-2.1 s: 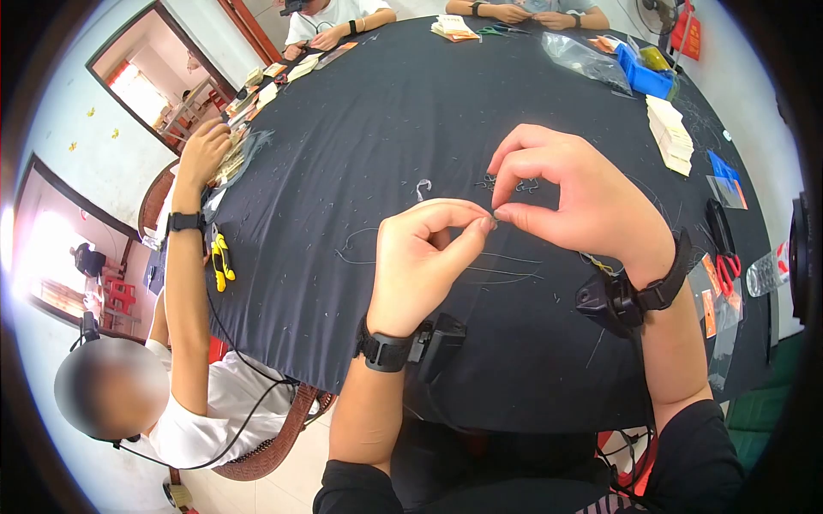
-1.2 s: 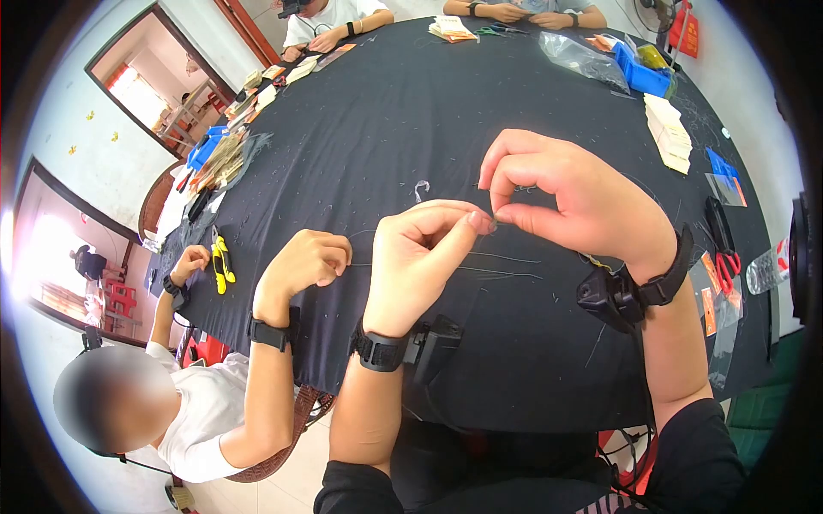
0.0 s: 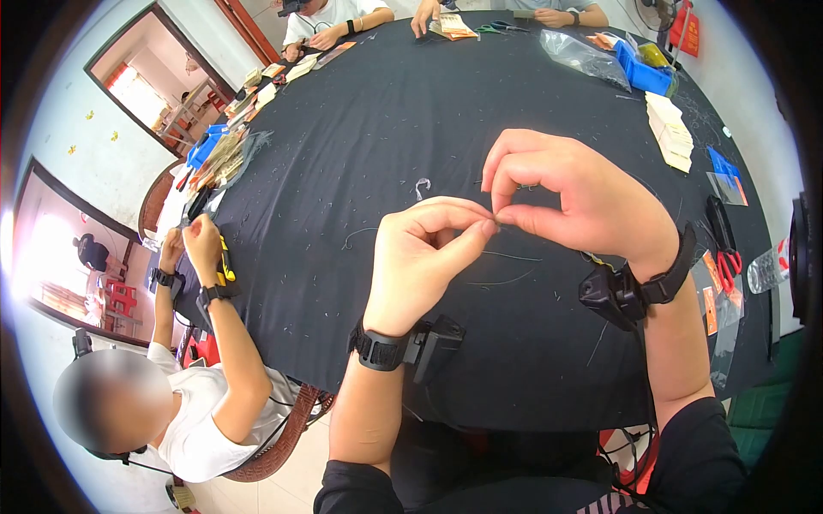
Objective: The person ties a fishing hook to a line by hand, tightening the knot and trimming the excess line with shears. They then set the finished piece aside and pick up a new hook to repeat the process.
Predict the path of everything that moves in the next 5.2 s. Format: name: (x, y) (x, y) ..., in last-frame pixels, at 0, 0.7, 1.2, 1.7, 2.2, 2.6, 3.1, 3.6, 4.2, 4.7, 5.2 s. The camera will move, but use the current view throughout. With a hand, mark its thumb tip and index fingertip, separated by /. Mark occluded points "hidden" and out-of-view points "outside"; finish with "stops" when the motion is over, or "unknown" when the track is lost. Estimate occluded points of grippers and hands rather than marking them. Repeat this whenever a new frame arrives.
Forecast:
small dark fishing hook: (495, 224) (480, 207) (481, 215) (490, 221) (489, 211) (470, 203) (501, 220) (485, 207) (496, 213) stops
thin fishing line strand: (502, 225) (487, 204) (488, 208) (497, 210) (494, 209) (476, 207) (511, 219) (492, 205) (500, 217) (506, 212) (507, 213)
left hand: (486, 227)/(488, 225) (465, 212)/(469, 210) (472, 220)/(471, 217) (480, 227)/(477, 224) (471, 218)/(473, 218) (459, 211)/(458, 205) (485, 226)/(488, 223) (465, 209)/(469, 210) (489, 219)/(486, 215) (482, 219)/(480, 219) (481, 223)/(478, 220)
right hand: (512, 219)/(518, 208) (509, 208)/(510, 198) (510, 200)/(517, 188) (516, 197)/(519, 186) (502, 202)/(507, 196) (491, 214)/(494, 209) (504, 197)/(507, 191) (499, 198)/(504, 192) (510, 214)/(509, 202) (505, 194)/(516, 188) (502, 189)/(514, 189)

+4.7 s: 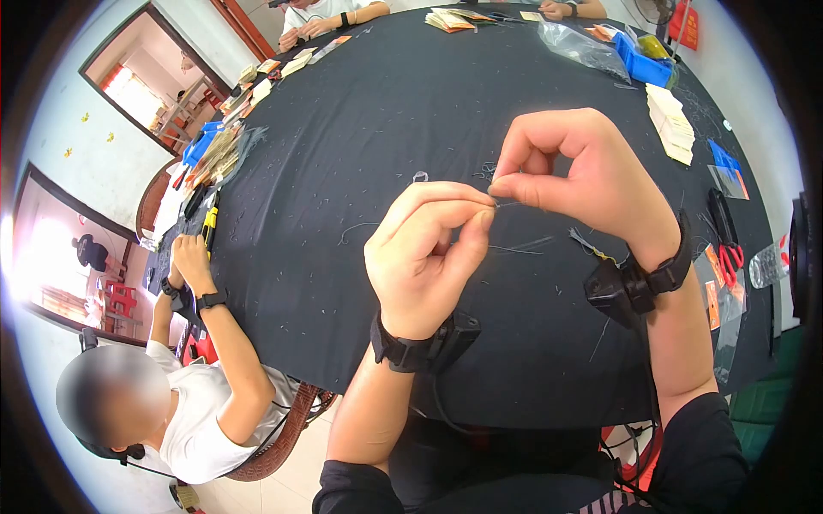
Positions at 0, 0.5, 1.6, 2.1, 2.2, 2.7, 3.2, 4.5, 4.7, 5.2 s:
small dark fishing hook: (495, 207) (497, 209) (508, 218) (477, 193) (470, 189) (511, 216) (467, 187) (479, 200) (506, 211) (486, 195)
thin fishing line strand: (507, 204) (507, 205) (517, 216) (482, 194) (477, 198) (525, 285) (499, 279) (509, 296) (525, 289) (506, 281)
left hand: (481, 212)/(479, 212) (481, 216)/(477, 213) (492, 222)/(491, 221) (462, 197)/(462, 197) (457, 195)/(453, 193) (496, 222)/(493, 219) (450, 194)/(455, 194) (474, 203)/(471, 201) (490, 218)/(492, 213) (470, 202)/(476, 200)
right hand: (505, 186)/(517, 179) (502, 180)/(514, 180) (504, 188)/(517, 180) (498, 194)/(509, 187) (498, 209)/(501, 200) (510, 185)/(511, 180) (502, 213)/(505, 207) (499, 212)/(505, 199) (501, 192)/(504, 184) (493, 182)/(505, 182)

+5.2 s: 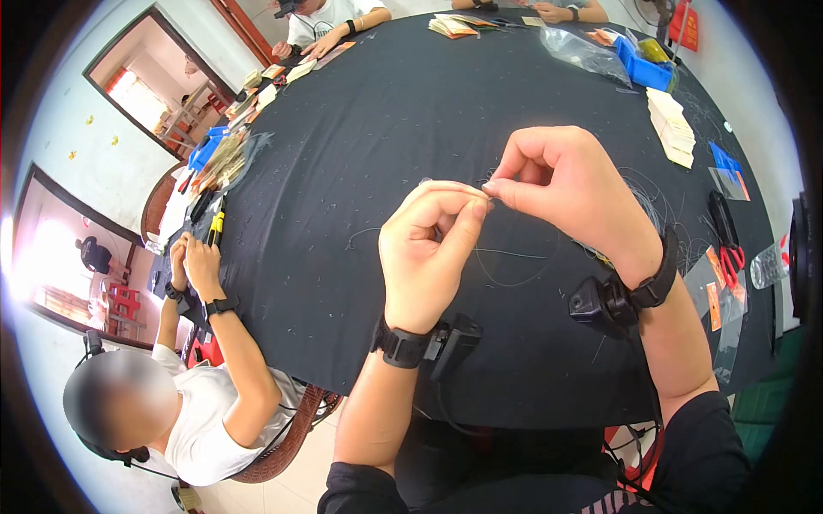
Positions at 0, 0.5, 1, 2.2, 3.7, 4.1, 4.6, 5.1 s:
small dark fishing hook: (490, 200) (400, 175) (420, 176) (483, 203) (454, 199) (456, 202) (467, 214) (490, 219)
thin fishing line strand: (509, 284) (457, 266) (459, 184) (490, 206) (580, 129) (589, 132) (502, 205) (497, 216)
left hand: (474, 207)/(480, 206) (393, 180)/(405, 169) (406, 180)/(425, 174) (468, 203)/(479, 205) (443, 197)/(452, 203) (445, 198)/(450, 215) (445, 212)/(449, 225) (474, 225)/(472, 225)
right hand: (497, 189)/(508, 188) (457, 237)/(462, 232) (491, 190)/(490, 169) (491, 187)/(499, 182) (731, 55)/(711, 37) unknown

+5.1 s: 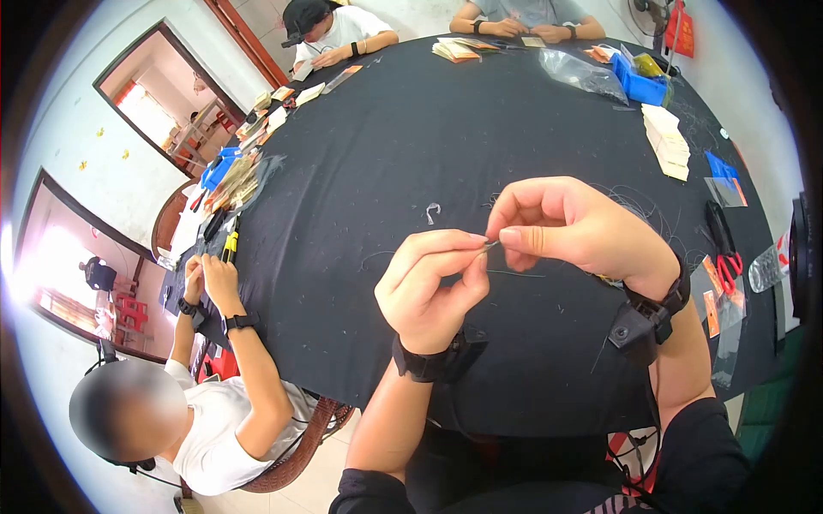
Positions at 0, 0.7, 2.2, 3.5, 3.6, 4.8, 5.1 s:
small dark fishing hook: (490, 245) (555, 287) (559, 285) (551, 276) stops
thin fishing line strand: (496, 243) (559, 297) (560, 298) (550, 279) stops
left hand: (476, 250)/(474, 251) (547, 296)/(532, 267) (550, 295)/(546, 268) (540, 281)/(538, 272) (541, 282)/(538, 273) (534, 284)/(537, 278) (533, 282)/(535, 277)
right hand: (498, 236)/(493, 243) (557, 281)/(564, 280) (561, 275)/(565, 276) (559, 283)/(558, 279) (559, 284)/(558, 280) (560, 284)/(560, 287) (559, 281)/(560, 287)

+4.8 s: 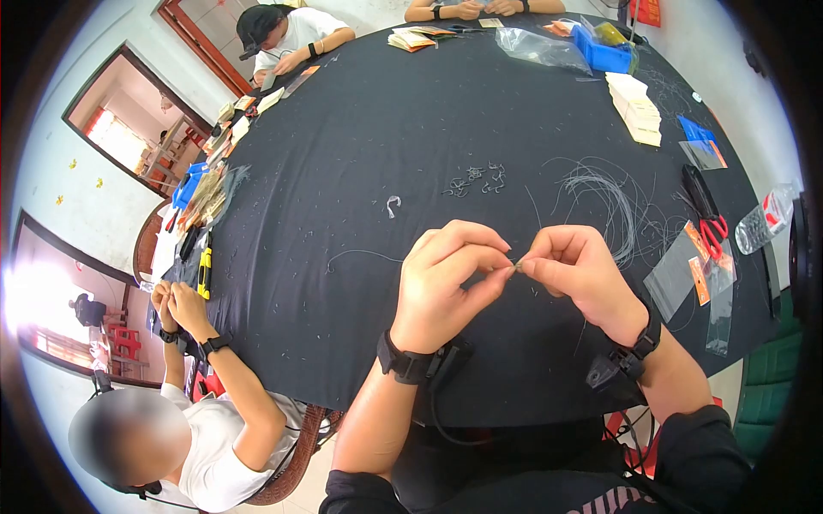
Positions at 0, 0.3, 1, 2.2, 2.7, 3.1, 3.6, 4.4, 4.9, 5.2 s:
small dark fishing hook: (516, 267) (514, 266) (516, 270) (387, 230) (324, 266) hidden hidden hidden hidden hidden
thin fishing line strand: (519, 267) (518, 267) (520, 272) (460, 244) (421, 292) (367, 271) stops
thin fishing line strand: hidden hidden hidden (601, 313) (601, 313) (601, 313) (606, 309) (708, 268) (608, 392) (513, 385)
left hand: (497, 269)/(497, 263) (496, 267)/(496, 262) (500, 272)/(500, 267) (377, 234)/(374, 235) (313, 268)/(309, 264) (283, 262)/(286, 243) (299, 258)/(297, 242) (588, 309)/(588, 257) (596, 274)/(612, 230) (444, 187)/(485, 178)
right hand: (524, 267)/(525, 270) (521, 264)/(524, 270) (524, 264)/(536, 278) (535, 261)/(532, 268) (625, 269)/(622, 268) (629, 243)/(624, 231) (609, 271)/(613, 266) (740, 225)/(740, 231) (602, 319)/(607, 318) (528, 369)/(534, 363)

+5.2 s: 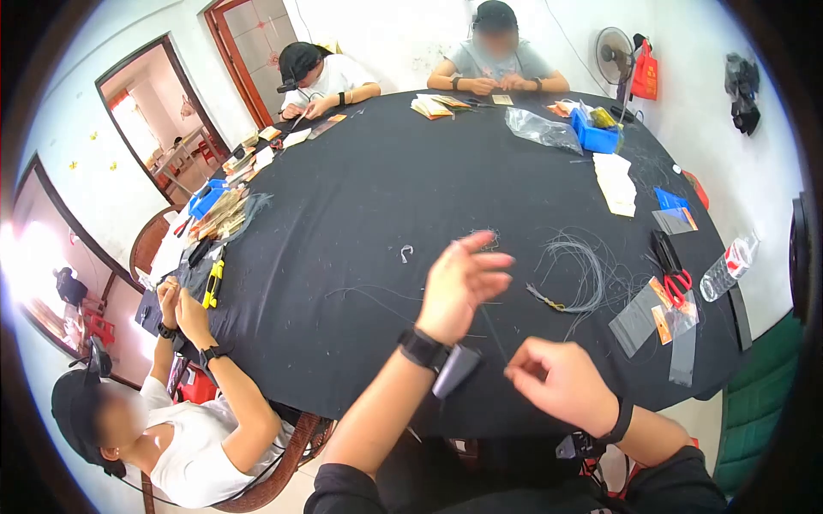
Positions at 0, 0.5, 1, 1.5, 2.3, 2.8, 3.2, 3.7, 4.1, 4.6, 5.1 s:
thin fishing line strand: (504, 373) (450, 390) (448, 383) (479, 270) (492, 293) (505, 297) (513, 295) (516, 292) (516, 292) (515, 289) (512, 296)
small dark fishing hook: hidden hidden (469, 249) (511, 271) (501, 290) (509, 299) stops
left hand: (459, 239)/(487, 236) (405, 239)/(436, 240) (435, 241)/(446, 244) (475, 274)/(474, 275) (488, 293)/(485, 290) (503, 301)/(502, 300) (506, 300)/(505, 299) (508, 302)/(506, 299) (504, 299)/(504, 296) (509, 303)/(507, 287) (506, 302)/(504, 298)
right hand: (513, 375)/(517, 373) (481, 254)/(483, 245) (472, 251)/(475, 247) (511, 272)/(514, 273) (500, 288)/(502, 289) (509, 306)/(511, 290) (512, 305)/(511, 297) (514, 298)/(515, 298) stops

